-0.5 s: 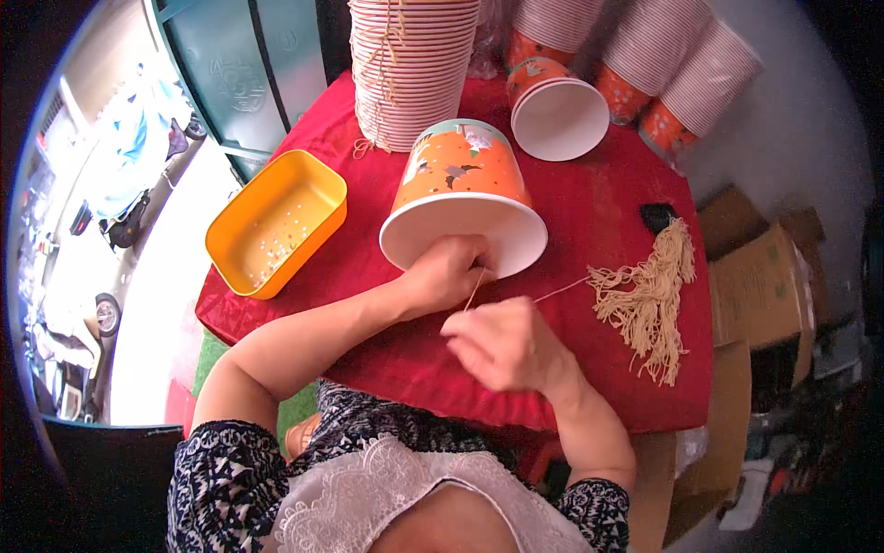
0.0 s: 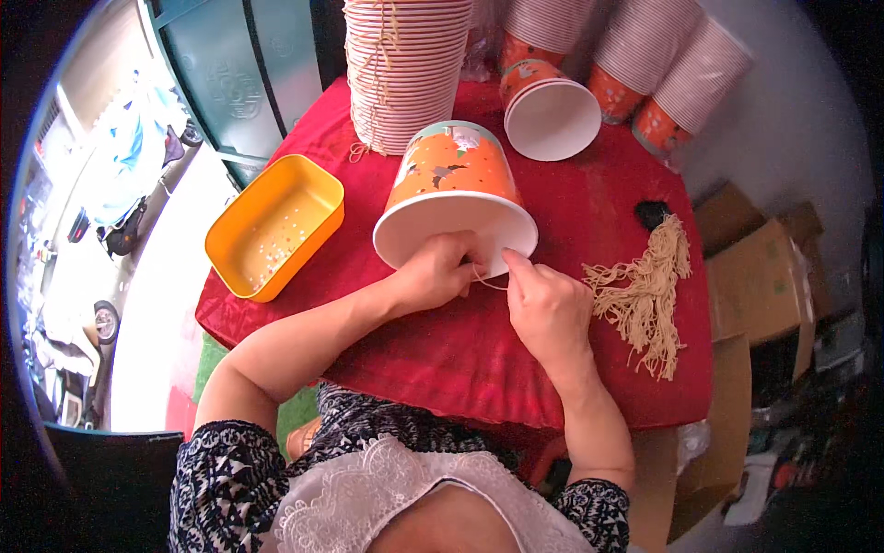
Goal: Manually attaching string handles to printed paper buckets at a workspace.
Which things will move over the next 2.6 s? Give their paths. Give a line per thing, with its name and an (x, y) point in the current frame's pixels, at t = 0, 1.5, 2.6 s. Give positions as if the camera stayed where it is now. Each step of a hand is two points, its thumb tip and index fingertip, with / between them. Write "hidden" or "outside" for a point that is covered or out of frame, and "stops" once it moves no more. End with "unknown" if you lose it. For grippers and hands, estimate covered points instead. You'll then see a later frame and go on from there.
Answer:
single beige string: (495, 286) (501, 262) (488, 265)
right hand: (516, 272)/(514, 264) (508, 270)/(509, 265) (494, 271)/(500, 272)

